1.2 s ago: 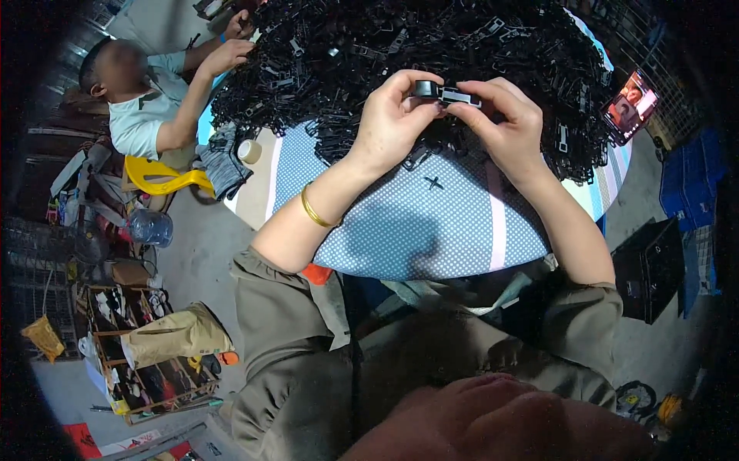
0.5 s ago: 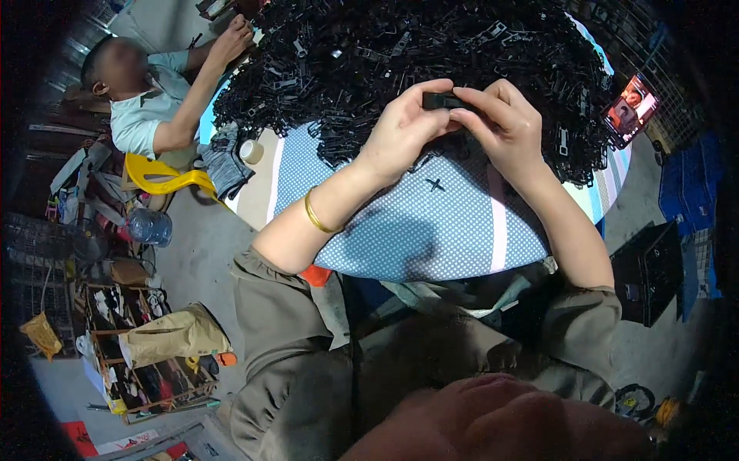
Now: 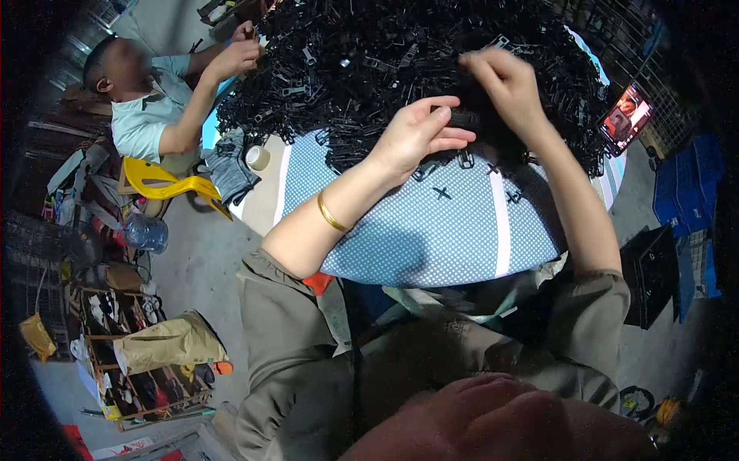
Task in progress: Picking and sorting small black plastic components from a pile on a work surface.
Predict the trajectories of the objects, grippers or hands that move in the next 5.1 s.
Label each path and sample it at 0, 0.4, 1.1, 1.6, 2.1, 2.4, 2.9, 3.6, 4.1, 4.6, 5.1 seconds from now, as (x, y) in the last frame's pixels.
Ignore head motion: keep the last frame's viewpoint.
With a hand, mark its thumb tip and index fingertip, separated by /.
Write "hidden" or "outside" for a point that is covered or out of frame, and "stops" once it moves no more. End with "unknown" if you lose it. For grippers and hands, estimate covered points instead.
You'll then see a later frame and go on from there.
black plastic buckle housing: (460, 119) (469, 139) (447, 102) (449, 105) (445, 108) (448, 110) (515, 201) hidden hidden hidden hidden
left hand: (446, 107)/(456, 104) (464, 131)/(471, 123) (431, 99)/(438, 84) (439, 108)/(445, 90) (449, 120)/(443, 96) (452, 115)/(449, 90) (503, 206)/(516, 186) (379, 64)/(377, 51) (438, 99)/(441, 91) (435, 103)/(439, 89) (445, 110)/(446, 92)
right hand: (469, 65)/(465, 61) (445, 22)/(440, 17) (473, 107)/(462, 98) (478, 105)/(463, 108) (471, 112)/(462, 108) (470, 117)/(474, 97) (496, 117)/(492, 122) (462, 140)/(474, 135) (469, 113)/(469, 106) (473, 108)/(477, 108) (468, 112)/(475, 113)

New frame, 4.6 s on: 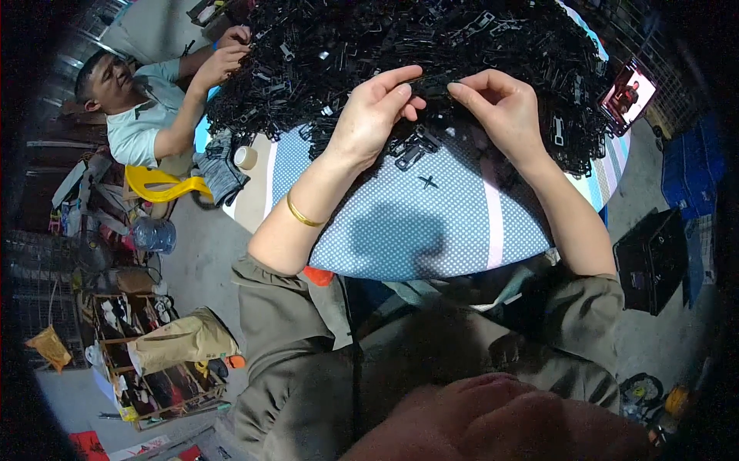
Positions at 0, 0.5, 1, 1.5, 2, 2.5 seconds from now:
black plastic buckle housing: (425, 88) (429, 96) (441, 104) (447, 116) (412, 76) (415, 86)
small black plastic insert: hidden hidden hidden hidden (427, 55) (444, 94)
left hand: (410, 88)/(416, 73) (421, 96)/(423, 76) (434, 107)/(433, 85) (447, 120)/(448, 95) (392, 74)/(400, 64) (396, 82)/(408, 67)
right hand: (452, 90)/(457, 90) (447, 94)/(456, 95) (433, 38)/(443, 35) (413, 7)/outside (433, 60)/(429, 49) (447, 88)/(459, 103)

